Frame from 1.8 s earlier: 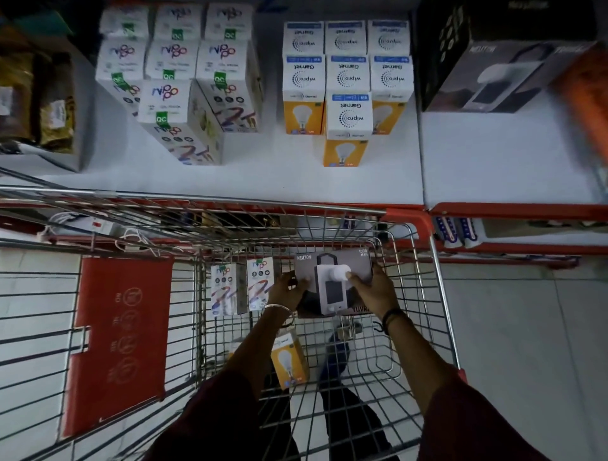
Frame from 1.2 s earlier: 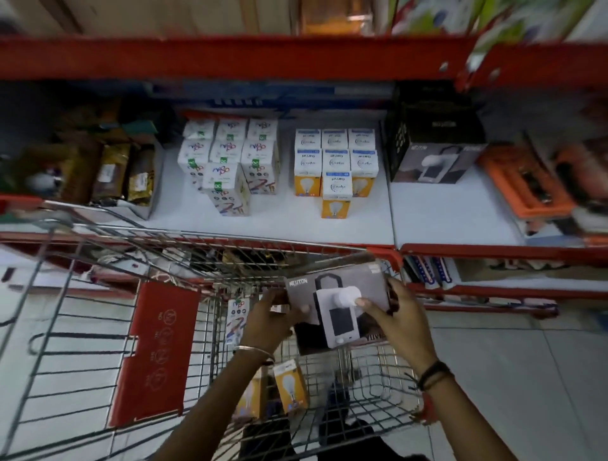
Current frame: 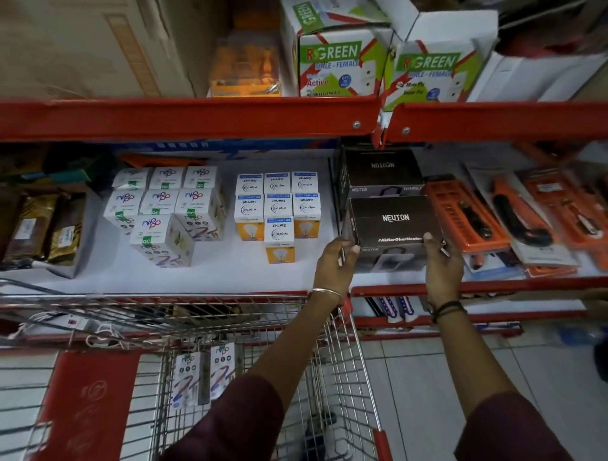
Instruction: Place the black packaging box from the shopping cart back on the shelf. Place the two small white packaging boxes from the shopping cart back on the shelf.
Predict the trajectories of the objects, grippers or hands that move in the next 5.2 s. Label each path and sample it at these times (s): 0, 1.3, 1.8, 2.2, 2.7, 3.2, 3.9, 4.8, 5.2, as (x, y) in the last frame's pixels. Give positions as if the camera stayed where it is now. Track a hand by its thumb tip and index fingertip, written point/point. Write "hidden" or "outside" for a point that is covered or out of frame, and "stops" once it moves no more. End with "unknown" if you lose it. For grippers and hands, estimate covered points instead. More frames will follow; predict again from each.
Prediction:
black Neuton box: (392, 233) (410, 234) stops
white and yellow Wipro bulb box: hidden outside (196, 416) (211, 308) (241, 239) (246, 243) (241, 243) stops
white and yellow Wipro bulb box: hidden (245, 454) (255, 406) (288, 316) (314, 236) (311, 241) (318, 241) stops
white Nippo box: (187, 379) (187, 379) (187, 379) (187, 379) hidden hidden (184, 375) (190, 387) (162, 366)
white Nippo box: (222, 369) (222, 369) (222, 369) (222, 369) (222, 369) (222, 369) (216, 368) (228, 382) (215, 364)
left hand: (358, 248)/(355, 247) outside/(191, 437) (190, 435)/(197, 384) (206, 327)/(207, 276) (225, 257)/(234, 225) (229, 262)/(238, 237) (180, 363)/(174, 347) (198, 362)/(190, 348) (164, 374)/(153, 350)
right hand: (426, 235)/(431, 235) (235, 453)/(247, 413) (241, 427)/(253, 373) (276, 344)/(285, 292) (319, 247)/(317, 215) (317, 253)/(312, 224) (205, 363)/(227, 343) (209, 364)/(238, 344) (201, 372)/(223, 350)

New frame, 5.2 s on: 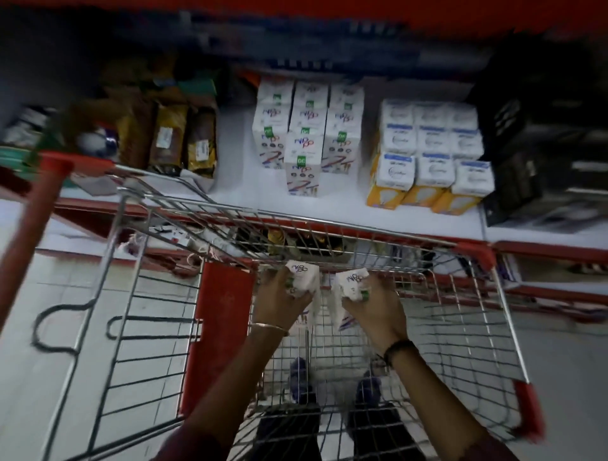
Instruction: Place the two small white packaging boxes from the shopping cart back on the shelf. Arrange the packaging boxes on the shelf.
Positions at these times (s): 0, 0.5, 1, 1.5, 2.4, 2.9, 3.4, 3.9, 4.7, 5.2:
black Neuton box: (556, 190) (556, 190) (556, 190) (556, 190) (556, 190) (556, 190) (556, 190) (556, 190) (515, 195) (506, 184)
white and yellow Wipro bulb box: (391, 180) (391, 180) (391, 180) (391, 180) (391, 180) (391, 180) (393, 178) (395, 173) (407, 171) (407, 171)
white Nippo box: (301, 288) (262, 200) (250, 155) (256, 162) (269, 161) stops
white Nippo box: (351, 295) (387, 198) (347, 164) (342, 164) stops
left hand: (309, 295)/(294, 272) (278, 196)/(238, 176) (270, 169)/(237, 157) (277, 167)/(234, 158) (264, 161)/(264, 172) (313, 181)/(310, 186) (394, 178)/(377, 180) (397, 170)/(379, 180) (532, 211)/(575, 165) (522, 194)/(568, 156)
right hand: (343, 299)/(359, 283) (370, 196)/(407, 174) (327, 174)/(366, 158) (318, 180)/(367, 179) (342, 163)/(344, 182) (424, 214)/(437, 207) (474, 178)/(453, 191) (469, 176)/(451, 191) (569, 225)/outside (566, 211)/(595, 160)

